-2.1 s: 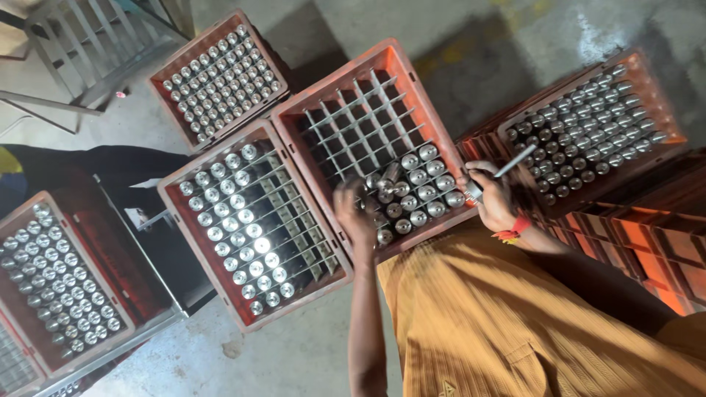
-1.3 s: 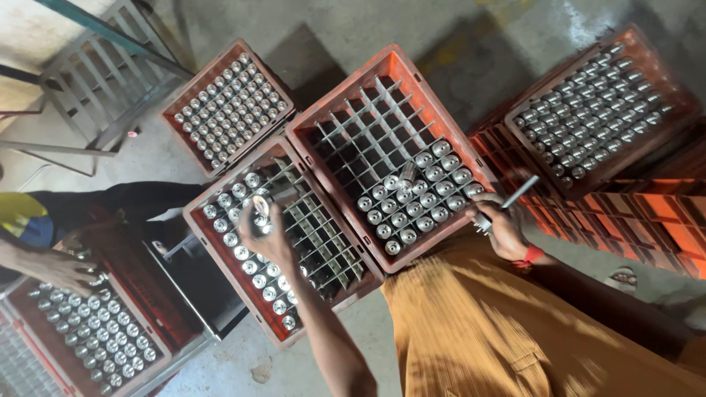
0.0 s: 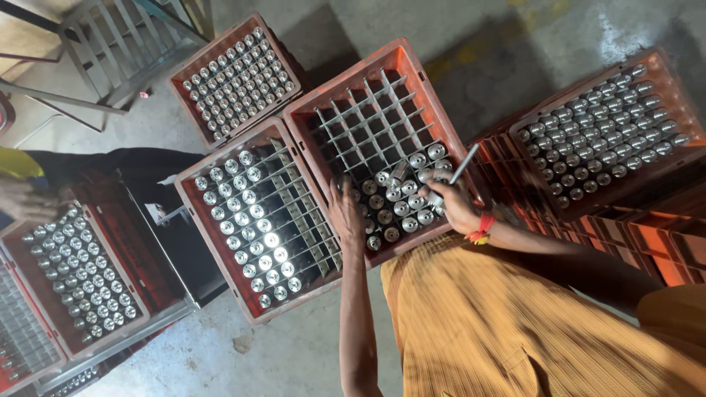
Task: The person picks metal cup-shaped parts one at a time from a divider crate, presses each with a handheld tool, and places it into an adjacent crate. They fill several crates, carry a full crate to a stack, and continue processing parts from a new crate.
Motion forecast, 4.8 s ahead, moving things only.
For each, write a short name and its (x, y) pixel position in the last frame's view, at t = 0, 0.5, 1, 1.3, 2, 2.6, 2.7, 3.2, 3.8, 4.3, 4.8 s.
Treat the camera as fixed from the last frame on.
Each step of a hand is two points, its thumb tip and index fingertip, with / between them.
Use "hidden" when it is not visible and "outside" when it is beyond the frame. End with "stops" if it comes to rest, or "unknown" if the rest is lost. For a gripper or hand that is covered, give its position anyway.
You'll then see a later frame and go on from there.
metal hand tool with rod handle: (448, 186) (407, 206) (456, 219) (430, 210) (444, 173) (484, 195) (489, 201) (507, 219) (451, 192) (461, 198) (473, 170)
shiny metal cup: (254, 174) (257, 183) (244, 207) (361, 220) (393, 216) (359, 179) stops
shiny metal cup: hidden hidden hidden hidden hidden (244, 164) (243, 164) (241, 202) (443, 229) (458, 228) (376, 174)
left hand: (349, 202)/(345, 175) (259, 173)/(238, 171) (262, 196)/(236, 193) (384, 214)/(380, 219) (408, 219)/(388, 206) (278, 176)/(263, 168) (260, 168)/(232, 159) (260, 201)/(238, 199) (457, 230)/(441, 220) (474, 231)/(461, 220) (379, 196)/(380, 168)
right hand: (431, 183)/(426, 178) (402, 195)/(398, 196) (441, 214)/(437, 209) (413, 207)/(408, 203) (425, 168)/(424, 162) (467, 191)/(466, 184) (473, 195)/(472, 188) (490, 212)/(487, 209) (431, 196)/(426, 191) (439, 205)/(434, 203) (455, 166)/(454, 160)

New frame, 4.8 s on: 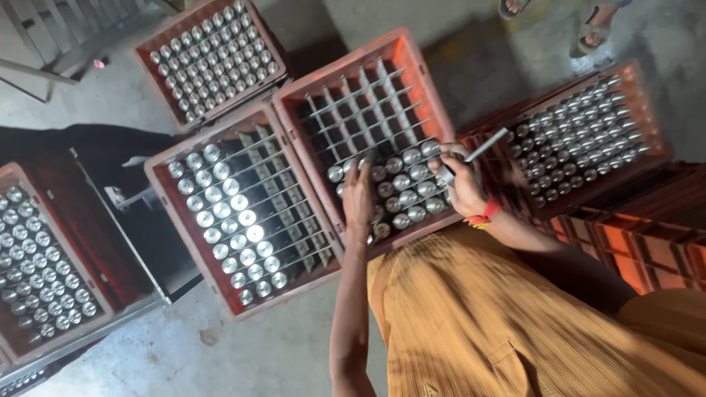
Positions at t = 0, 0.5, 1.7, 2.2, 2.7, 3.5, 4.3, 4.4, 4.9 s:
metal hand tool with rod handle: (462, 162) (455, 191) (452, 199) (487, 162) (476, 188) (424, 197) (455, 172) (478, 153) (488, 170)
shiny metal cup: hidden (265, 250) (442, 218) (386, 151) stops
shiny metal cup: hidden hidden hidden hidden (266, 267) (378, 222) (439, 200) (417, 186) (401, 139)
left hand: (367, 184)/(370, 155) (286, 251)/(253, 249) (453, 231)/(441, 217) (375, 178)/(379, 154) (284, 270)/(256, 267) (388, 222)/(375, 212) (448, 212)/(433, 197) (421, 194)/(404, 178) (386, 203)/(382, 193)
right hand: (445, 158)/(444, 152) (438, 185)/(438, 180) (428, 200)/(427, 195) (469, 154)/(472, 146) (458, 180)/(457, 175) (403, 195)/(400, 189) (436, 168)/(436, 163) (458, 148)/(459, 141) (471, 163)/(472, 157)

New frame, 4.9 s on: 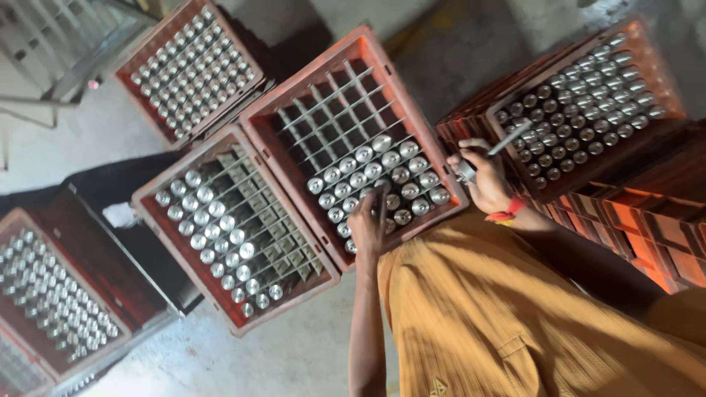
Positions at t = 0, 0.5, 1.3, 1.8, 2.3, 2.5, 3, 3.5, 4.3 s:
metal hand tool with rod handle: (483, 158) (469, 186) (411, 204) (434, 196) (480, 148) (483, 157) (444, 174) (424, 202) (425, 173)
shiny metal cup: (275, 292) (268, 296) (356, 242) (423, 225) (397, 139) (399, 130) stops
shiny metal cup: hidden hidden hidden hidden hidden hidden (247, 263) (244, 294) (405, 213)
left hand: (379, 202)/(374, 192) (294, 280)/(274, 287) (375, 233)/(360, 224) (442, 228)/(431, 214) (399, 160)/(403, 137) (389, 191)/(386, 180) (265, 252)/(239, 251) (261, 286)/(253, 269) (422, 219)/(406, 203)
right hand: (465, 152)/(465, 145) (448, 184)/(447, 179) (388, 205)/(383, 200) (412, 199)/(409, 195) (463, 142)/(462, 136) (465, 148)/(462, 145) (430, 163)/(423, 180) (406, 200)/(399, 201) (406, 169)/(402, 165)

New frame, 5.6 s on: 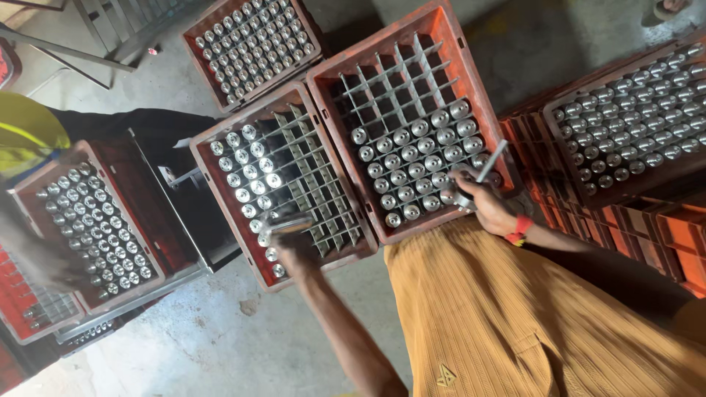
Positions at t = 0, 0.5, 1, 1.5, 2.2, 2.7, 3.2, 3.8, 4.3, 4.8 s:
metal hand tool with rod handle: (477, 183) (459, 181) (507, 127) (510, 155) (459, 176) (460, 187) (502, 133) (509, 154) (478, 167) (460, 174)
shiny metal cup: (281, 227) (444, 205) (378, 138) (377, 128) stops
shiny metal cup: hidden hidden hidden (273, 182) (362, 193) (449, 208) (391, 125) (396, 119) stops
shiny metal cup: hidden hidden hidden hidden hidden hidden hidden (265, 166) (309, 193) (449, 195)
left hand: (282, 227)/(284, 215) (458, 212)/(445, 200) (383, 154)/(366, 135) (282, 170)/(268, 170) (384, 183)/(378, 191) (464, 216)/(454, 208) (388, 152)/(394, 119) (279, 161)/(257, 160) (328, 181)/(326, 181) (460, 202)/(446, 187)
right hand: (459, 177)/(452, 177) (434, 176)/(431, 169) (485, 118)/(484, 111) (487, 150)/(486, 143) (437, 173)/(432, 167) (437, 185)/(432, 179) (483, 127)/(482, 121) (489, 149)/(488, 143) (457, 165)/(454, 159) (437, 169)/(433, 164)

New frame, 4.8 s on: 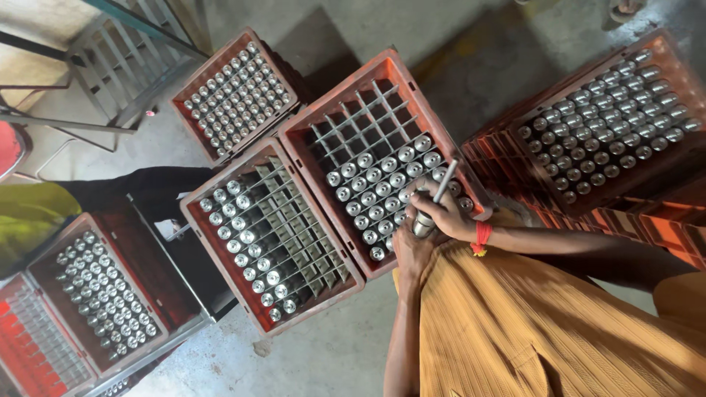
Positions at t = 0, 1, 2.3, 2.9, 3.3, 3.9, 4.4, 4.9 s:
metal hand tool with rod handle: (435, 202) (486, 172) (439, 206) (477, 150) (483, 164) (490, 180) (435, 202) (466, 189)
shiny metal cup: (422, 226) (381, 150) stops
shiny metal cup: hidden hidden (428, 225) (397, 144) stops
shiny metal cup: hidden hidden (235, 188) (235, 188) (235, 188) (228, 235) (422, 239) (439, 228)
left hand: (440, 228)/(425, 215) (297, 196)/(291, 192) (447, 230)/(433, 220) (394, 174)/(398, 149) (268, 192)/(249, 187) (249, 231)/(227, 238) (445, 240)/(431, 232) (456, 236)/(439, 222)
right hand: (412, 200)/(408, 196) (466, 168)/(466, 163) (417, 203)/(413, 200) (457, 146)/(458, 140) (463, 162)/(462, 158) (470, 178)/(467, 174) (414, 202)/(409, 199) (445, 187)/(441, 181)

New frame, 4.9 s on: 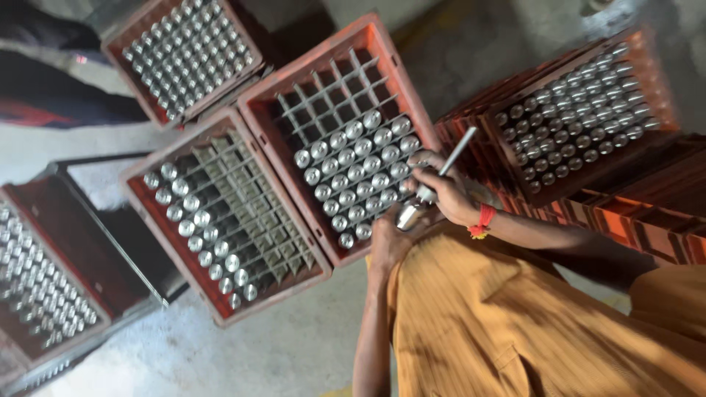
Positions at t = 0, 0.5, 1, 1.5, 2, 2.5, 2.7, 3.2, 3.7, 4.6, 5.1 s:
metal hand tool with rod handle: (439, 175) (473, 155) (481, 162) (465, 182) (414, 190) (419, 195) (442, 156) (437, 158) (459, 164) (414, 189) (428, 187)
shiny metal cup: (409, 216) (389, 114) (389, 107) stops
shiny metal cup: hidden (252, 290) (254, 289) (235, 313) (351, 220) (404, 223) (367, 203) (293, 141) stops
shiny metal cup: hidden hidden hidden hidden hidden (234, 299) (234, 299) (234, 299) (240, 295) (376, 229) (404, 225)
left hand: (425, 222)/(409, 206) (387, 134)/(389, 113) (283, 278)/(257, 275) (254, 299)/(233, 308) (366, 220)/(359, 206) (423, 232)/(413, 218) (385, 209)/(363, 193) (294, 157)/(293, 141) (249, 290)/(233, 290) (390, 226)/(376, 213) (423, 237)/(413, 217)
right hand: (418, 171)/(414, 165) (454, 146)/(453, 137) (458, 157)/(454, 150) (445, 180)/(440, 173) (392, 186)/(384, 179) (395, 196)/(391, 191) (421, 151)/(421, 144) (417, 154)/(415, 147) (439, 161)/(433, 154) (393, 189)/(389, 184) (406, 185)/(403, 178)

